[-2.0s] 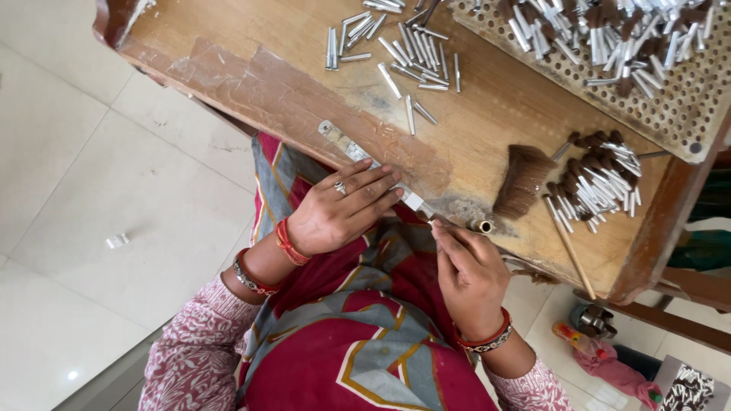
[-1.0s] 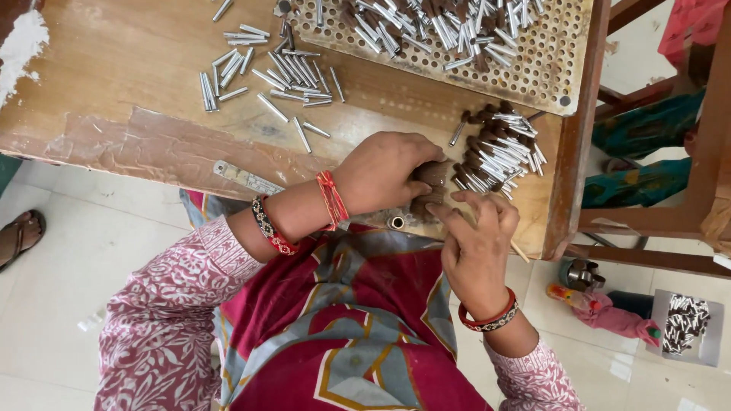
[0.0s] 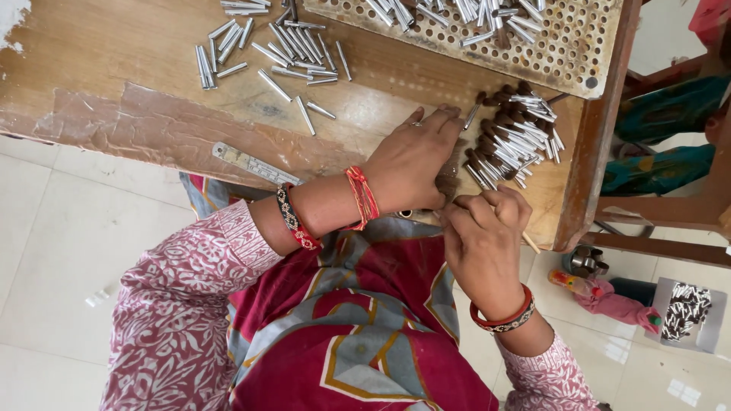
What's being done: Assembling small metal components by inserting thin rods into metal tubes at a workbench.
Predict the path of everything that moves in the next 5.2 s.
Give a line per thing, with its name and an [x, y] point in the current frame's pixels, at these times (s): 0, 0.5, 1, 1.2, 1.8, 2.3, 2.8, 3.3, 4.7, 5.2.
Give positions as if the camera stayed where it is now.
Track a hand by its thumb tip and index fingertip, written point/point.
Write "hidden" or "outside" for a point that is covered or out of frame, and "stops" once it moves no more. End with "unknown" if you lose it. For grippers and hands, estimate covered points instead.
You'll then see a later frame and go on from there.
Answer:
small brass cup: [405, 213] [405, 213] [405, 213] [405, 213] [405, 213] [405, 213] [416, 217] [413, 222] [422, 211] [417, 208]
small tuft of brown bristles: [441, 212] [430, 213] [431, 230] [422, 241] [417, 258] [431, 235] [422, 215] [416, 220] [423, 210] [418, 207]
left hand: [436, 196]/[458, 119] [437, 184]/[445, 110] [375, 227]/[368, 204] [406, 263]/[406, 239] [410, 257]/[409, 255] [385, 230]/[382, 214] [397, 225]/[408, 210] [396, 231]/[402, 200] [323, 130]/[332, 116] [391, 230]/[384, 204]
right hand: [447, 220]/[446, 210] [438, 225]/[439, 210] [433, 234]/[431, 224] [432, 252]/[430, 238] [411, 273]/[424, 248] [438, 243]/[441, 236] [428, 222]/[429, 214] [412, 243]/[426, 209] [413, 221]/[421, 207] [419, 220]/[425, 206]

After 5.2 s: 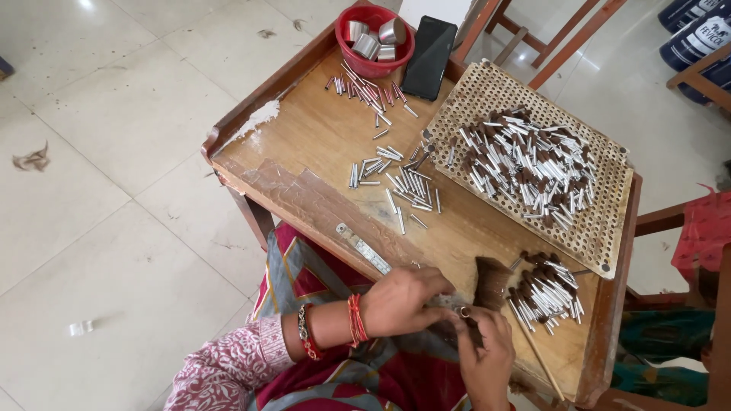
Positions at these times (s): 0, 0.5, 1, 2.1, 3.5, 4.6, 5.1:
small tuft of brown bristles: [464, 311] [468, 319] [469, 313] [469, 308] [461, 337] [449, 358] [445, 357]
left hand: [447, 316]/[445, 295] [464, 333]/[451, 314] [466, 329]/[453, 311] [453, 315]/[461, 304] [450, 336]/[457, 341] [447, 357]/[442, 359] [442, 356]/[439, 359]
right hand: [462, 322]/[470, 312] [468, 332]/[473, 313] [470, 330]/[475, 313] [466, 317]/[470, 303] [469, 344]/[468, 333] [448, 369]/[457, 345] [452, 364]/[454, 348]

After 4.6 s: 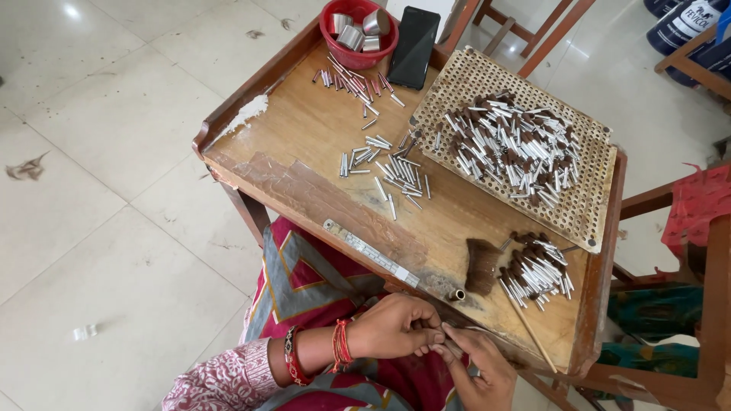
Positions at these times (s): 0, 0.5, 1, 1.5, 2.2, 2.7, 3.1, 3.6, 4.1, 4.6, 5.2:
silver metal tube: [412, 202] [412, 202] [418, 207] [428, 247] [445, 315] [444, 322] [439, 323] [443, 318] [444, 323] [445, 326] [440, 318]
small tuft of brown bristles: [442, 338] [438, 336] [454, 338] [465, 333] [452, 319] [450, 323] [446, 323] [449, 322] [449, 326] stops
left hand: [440, 336]/[435, 338] [435, 335]/[433, 339] [408, 212]/[413, 213] [431, 259]/[459, 237] [437, 302]/[438, 300] [436, 305]/[438, 304] [434, 307]/[435, 305] [436, 307]/[435, 305] [436, 312]/[435, 309] [436, 316]/[438, 311] [429, 311]/[430, 304]
right hand: [442, 349]/[449, 325] [445, 343]/[446, 327] [454, 345]/[457, 334] [467, 342]/[469, 330] [461, 323]/[464, 318] [456, 322]/[458, 316] [451, 323]/[455, 315] [453, 328]/[457, 312] [453, 331]/[458, 312] [450, 337]/[456, 313] [446, 338]/[462, 304]

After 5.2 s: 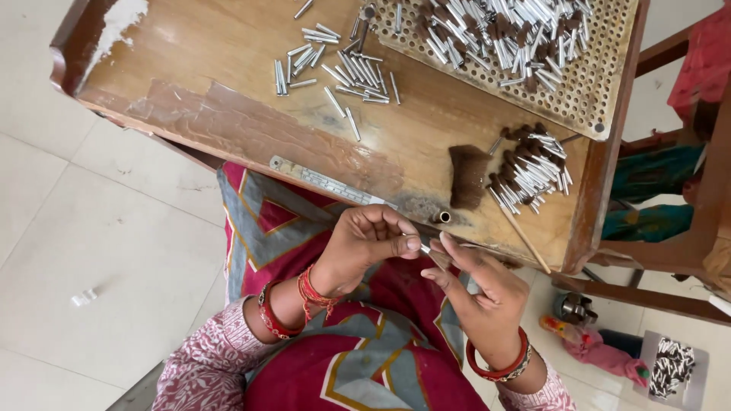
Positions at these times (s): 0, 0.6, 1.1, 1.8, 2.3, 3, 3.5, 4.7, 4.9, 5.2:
thin wooden stick: [522, 234] [522, 234] [522, 234] [522, 234] [508, 225] [460, 263] [462, 266] [525, 232] stops
silver metal tube: [423, 248] [430, 254] [434, 249] [437, 248] [398, 203] [418, 215] [434, 228] [437, 250] [438, 252] [439, 240]
small tuft of brown bristles: [439, 259] [439, 258] [441, 251] [450, 255] hidden hidden [421, 206] [444, 246] [445, 248] [447, 239]
left hand: [410, 241]/[411, 233] [416, 246]/[417, 241] [415, 245]/[416, 236] [430, 253]/[435, 239] [394, 204]/[401, 200] [412, 211]/[420, 208] [428, 226]/[433, 220] [433, 260]/[433, 250] [434, 263]/[435, 251] [431, 259]/[429, 238]
right hand: [431, 270]/[446, 233] [440, 265]/[443, 248] [425, 277]/[451, 242] [457, 261]/[468, 246] [516, 248]/[528, 234] [460, 269]/[457, 249] [459, 270]/[459, 250] [446, 249]/[451, 242] [450, 252]/[452, 244] [442, 254]/[446, 243]

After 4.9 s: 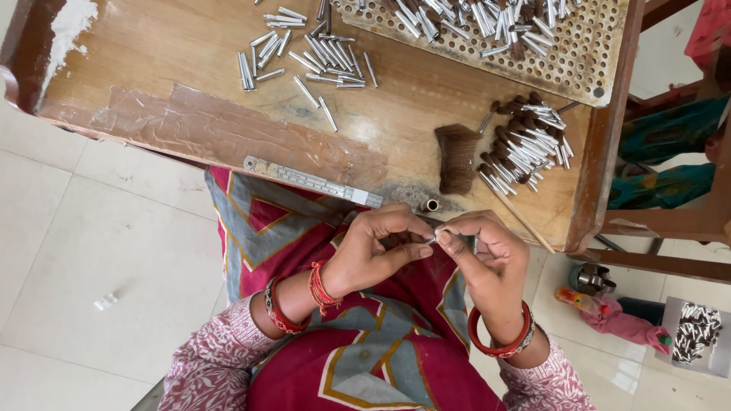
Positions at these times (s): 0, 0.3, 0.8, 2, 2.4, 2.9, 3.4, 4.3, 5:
silver metal tube: [432, 240] [431, 227] [431, 234] [394, 217] hidden hidden hidden hidden hidden
small tuft of brown bristles: [439, 235] [441, 226] [429, 228] [386, 211] hidden hidden hidden hidden hidden
small tuft of brown bristles: hidden hidden hidden hidden hidden hidden [466, 200] [455, 209] [442, 234]
left hand: [428, 251]/[429, 239] [425, 248]/[421, 226] [372, 237]/[383, 216] [347, 222]/[368, 197] [396, 207]/[406, 172] [456, 179]/[478, 144] [462, 192]/[489, 126] [463, 178]/[484, 117] [427, 243]/[424, 223]
right hand: [444, 239]/[445, 231] [436, 241]/[440, 230] [437, 244]/[436, 230] [404, 234]/[398, 220] [523, 186]/[525, 168] [491, 219]/[470, 196] [471, 215]/[469, 203] [464, 221]/[465, 209] [451, 243]/[451, 232]

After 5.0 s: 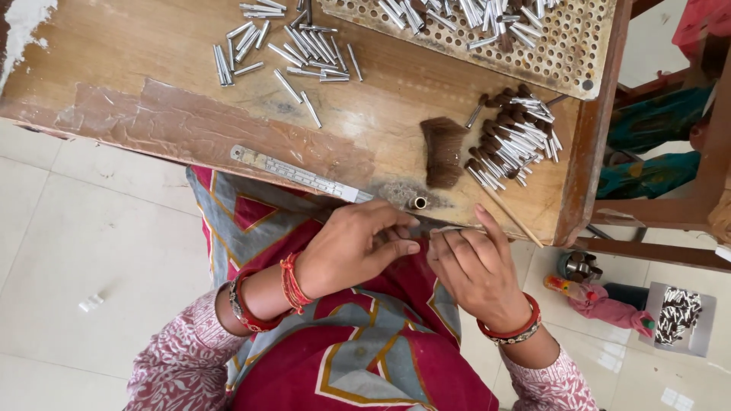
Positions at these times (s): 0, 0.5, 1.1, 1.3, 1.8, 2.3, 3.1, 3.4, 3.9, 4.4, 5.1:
small brass cup: [418, 203] [418, 203] [418, 203] [421, 204] [428, 215] [427, 220] [440, 210] [436, 212] [440, 215] [446, 213] [437, 209]
small tuft of brown bristles: [427, 233] [427, 259] [444, 242] [443, 220] [433, 214] [432, 218] [441, 208] [437, 210] [443, 214] [447, 211] [439, 208]
left hand: [411, 243]/[408, 223] [419, 251]/[416, 246] [405, 234]/[404, 226] [412, 220]/[416, 187] [410, 222]/[427, 207] [410, 226]/[428, 185] [344, 140]/[354, 123] [287, 86]/[291, 89] [297, 102]/[288, 82] [296, 113]/[304, 93] [440, 232]/[435, 202]
right hand: [437, 243]/[436, 231] [424, 262]/[431, 239] [447, 251]/[447, 241] [452, 229]/[453, 224] [437, 223]/[439, 210] [429, 240]/[441, 208] [435, 218]/[441, 202] [432, 218]/[437, 203] [430, 222]/[437, 207] [433, 217]/[440, 199] [449, 225]/[448, 202]

